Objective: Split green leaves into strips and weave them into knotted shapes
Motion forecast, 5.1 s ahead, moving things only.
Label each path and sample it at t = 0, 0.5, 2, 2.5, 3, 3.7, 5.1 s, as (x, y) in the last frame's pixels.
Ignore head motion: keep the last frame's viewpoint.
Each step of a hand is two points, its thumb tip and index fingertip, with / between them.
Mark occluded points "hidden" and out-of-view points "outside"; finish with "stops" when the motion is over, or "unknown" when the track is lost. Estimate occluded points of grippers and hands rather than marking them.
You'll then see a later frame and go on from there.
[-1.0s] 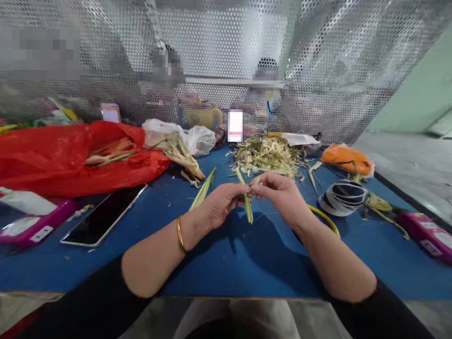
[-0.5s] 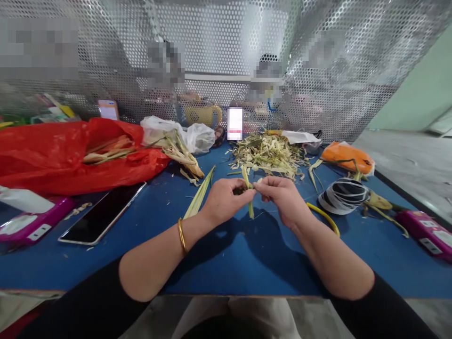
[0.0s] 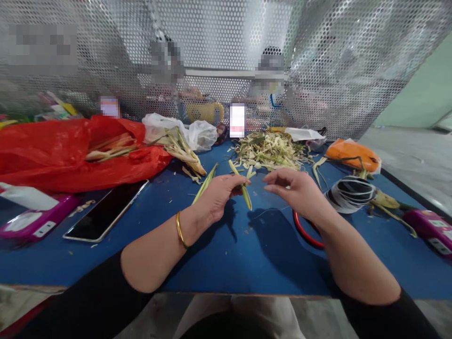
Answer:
small woven leaf figure: (243, 186) (247, 192) (249, 195) (246, 191) (254, 197) (250, 196) (263, 198)
thin tying wire: (260, 215) (266, 214) (264, 192) (267, 187) (267, 193) (263, 196) hidden
left hand: (249, 179)/(249, 183) (253, 186)/(253, 189) (255, 189)/(255, 193) (254, 186)/(252, 188) (260, 193)/(263, 194) (260, 196)/(254, 203) (274, 200)/(273, 207)
right hand: (265, 187)/(265, 184) (274, 205)/(271, 210) (265, 192)/(265, 194) (274, 186)/(278, 194) (267, 191)/(270, 199) (267, 197)/(266, 204) (271, 187)/(273, 193)

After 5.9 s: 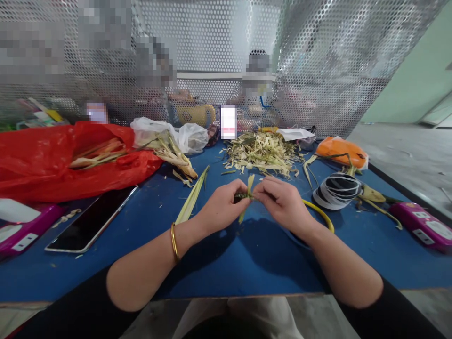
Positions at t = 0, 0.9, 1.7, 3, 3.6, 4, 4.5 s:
left hand: (251, 199)/(248, 200) (260, 206)/(255, 205) (259, 202)/(254, 201) (250, 195)/(243, 197) (249, 188)/(243, 191) (248, 186)/(241, 189) (255, 209)/(251, 209)
right hand: (257, 192)/(257, 202) (259, 188)/(262, 195) (256, 191)/(259, 197) (253, 195)/(254, 205) (253, 192)/(267, 202) (254, 191)/(257, 199) (254, 198)/(257, 205)

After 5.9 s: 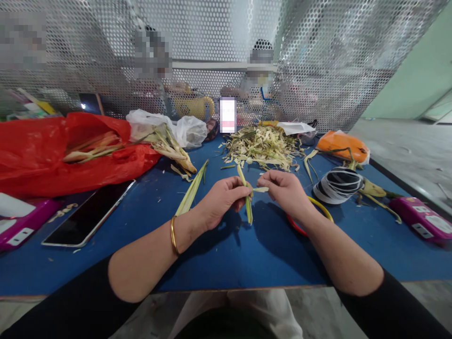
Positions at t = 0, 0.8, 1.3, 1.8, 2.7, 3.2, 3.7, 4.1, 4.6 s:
small woven leaf figure: (246, 191) (247, 192) (239, 186) (231, 181) (227, 153) (241, 160) (239, 162) (238, 161) (239, 167)
red and yellow scissors: (298, 215) (298, 215) (290, 197) (291, 200) (268, 173) (268, 182) (266, 182) (268, 178) (273, 180)
left hand: (254, 190)/(249, 192) (255, 192)/(249, 194) (243, 174)/(246, 186) (238, 173)/(236, 180) (230, 144)/(228, 148) (244, 153)/(242, 158) (243, 156)/(241, 159) (243, 153)/(240, 158) (244, 158)/(249, 167)
right hand: (257, 178)/(260, 188) (259, 176)/(258, 186) (298, 205)/(297, 200) (307, 213)/(299, 194) (254, 183)/(257, 177) (254, 183)/(257, 183) (252, 184)/(256, 190) (255, 183)/(261, 188) (259, 187)/(258, 182)

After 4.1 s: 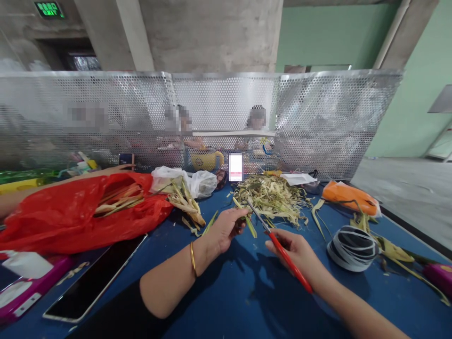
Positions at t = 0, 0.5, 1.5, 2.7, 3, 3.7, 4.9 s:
small woven leaf figure: (245, 218) (246, 225) (237, 206) (242, 209) (240, 228) (207, 221) hidden
red and yellow scissors: (275, 242) (280, 244) (281, 240) (280, 243) (287, 232) (279, 244) (274, 255)
left hand: (250, 210)/(248, 215) (251, 216)/(256, 224) (237, 199)/(237, 199) (242, 203)/(242, 202) (241, 217)/(248, 220) (215, 209)/(217, 210) (206, 245)/(198, 247)
right hand: (262, 245)/(269, 248) (267, 250)/(266, 241) (272, 251)/(266, 235) (268, 246)/(274, 250) (273, 232)/(272, 232) (269, 243)/(272, 239) (269, 256)/(271, 236)

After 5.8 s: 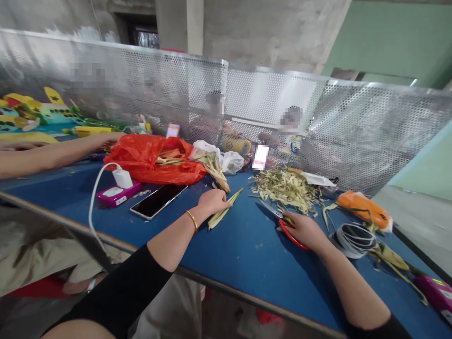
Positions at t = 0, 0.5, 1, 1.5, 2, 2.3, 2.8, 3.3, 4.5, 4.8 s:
red and yellow scissors: (282, 221) (282, 222) (282, 224) (282, 222) (283, 217) (284, 216) (294, 214) stops
broad pale green leaf: (225, 209) (225, 209) (225, 209) (227, 210) (236, 204) (249, 204) (254, 201) (254, 208) (259, 206) (259, 206)
left hand: (231, 205)/(225, 206) (229, 206)/(223, 209) (230, 206)/(224, 207) (230, 207)/(223, 211) (241, 200)/(236, 203) (255, 198)/(248, 199) (259, 194)/(255, 196) (259, 201)/(256, 204) (261, 196)/(253, 201) (257, 205)/(252, 210)
right hand: (278, 226)/(280, 217) (278, 225)/(280, 215) (279, 225)/(280, 215) (280, 226)/(279, 216) (286, 220)/(284, 211) (286, 218)/(286, 216) (257, 198)/(255, 204) (258, 204)/(256, 209) (263, 200)/(263, 208) (262, 201)/(263, 208)

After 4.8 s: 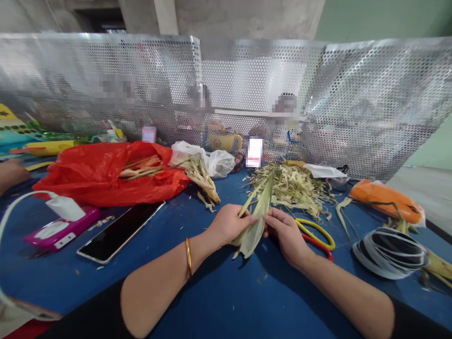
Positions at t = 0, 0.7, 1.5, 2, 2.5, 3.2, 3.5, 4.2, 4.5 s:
broad pale green leaf: (257, 220) (258, 218) (263, 221) (261, 223) (265, 218) (250, 210) (272, 205) (279, 196) (237, 223)
narrow leaf strip: (245, 208) (243, 206) (217, 182) (198, 172) (206, 180) (194, 215) stops
left hand: (255, 218)/(249, 225) (251, 207)/(243, 218) (219, 177)/(215, 184) (200, 170)/(193, 173) (210, 173)/(202, 177) (247, 196)/(242, 210) (246, 198)/(245, 211) (235, 186)/(238, 189) (225, 186)/(227, 189)
right hand: (261, 215)/(263, 224) (262, 217)/(264, 223) (265, 219)/(267, 223) (263, 220)/(265, 224) (264, 209)/(266, 220) (264, 222)/(271, 233) (313, 204)/(312, 208) (309, 204)/(309, 208) (265, 247)/(268, 247)

